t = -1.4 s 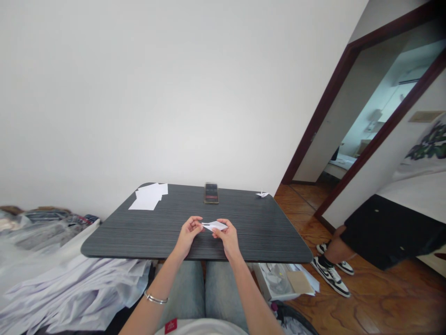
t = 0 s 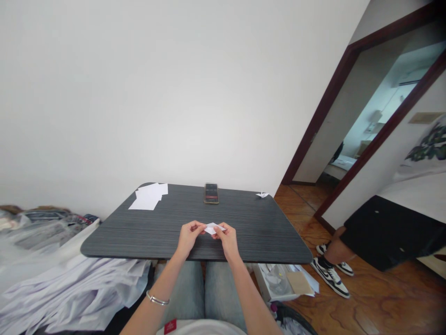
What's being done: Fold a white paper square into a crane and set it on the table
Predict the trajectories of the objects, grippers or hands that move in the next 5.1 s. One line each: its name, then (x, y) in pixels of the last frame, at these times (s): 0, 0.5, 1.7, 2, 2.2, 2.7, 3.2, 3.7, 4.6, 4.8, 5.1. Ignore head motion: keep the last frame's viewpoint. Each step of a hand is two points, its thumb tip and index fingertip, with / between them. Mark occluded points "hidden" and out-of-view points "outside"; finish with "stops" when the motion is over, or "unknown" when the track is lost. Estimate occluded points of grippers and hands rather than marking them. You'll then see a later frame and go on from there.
left hand: (206, 227)/(206, 228) (205, 226)/(204, 227) (208, 228)/(207, 223) (210, 232)/(209, 223) (210, 230)/(208, 221) (207, 226)/(207, 222) (212, 231)/(212, 229) (214, 235)/(215, 233) (212, 233)/(209, 229) (212, 235)/(210, 228) (214, 238)/(212, 228)
right hand: (215, 226)/(215, 231) (215, 225)/(218, 229) (215, 226)/(214, 229) (218, 224)/(216, 229) (216, 224)/(214, 229) (208, 232)/(207, 234) (215, 225)/(214, 229) (220, 223)/(218, 229) (214, 226)/(213, 233) (215, 226)/(214, 232) (217, 224)/(216, 230)

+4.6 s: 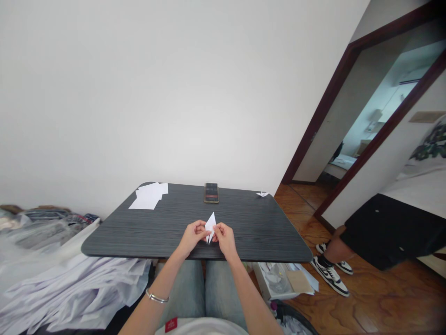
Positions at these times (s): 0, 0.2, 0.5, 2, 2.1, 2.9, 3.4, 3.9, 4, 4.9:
partly folded white paper crane: (210, 227) (211, 226) (213, 225) (212, 225) (211, 225) (208, 231) (209, 234) (212, 240) (213, 241) (216, 242)
left hand: (212, 232)/(209, 228) (212, 234)/(210, 227) (214, 237)/(211, 227) (210, 229)/(209, 222) (209, 227)/(207, 220) (209, 228)/(210, 226) (210, 231)/(212, 228) (214, 236)/(217, 234) (214, 237)/(217, 234) (217, 238)/(222, 238)
right hand: (214, 226)/(213, 232) (214, 225)/(214, 232) (217, 223)/(216, 230) (215, 225)/(215, 230) (212, 227)/(212, 229) (213, 228)/(212, 227) (215, 229)/(215, 230) (224, 235)/(221, 236) (226, 235)/(222, 237) (228, 237)/(228, 238)

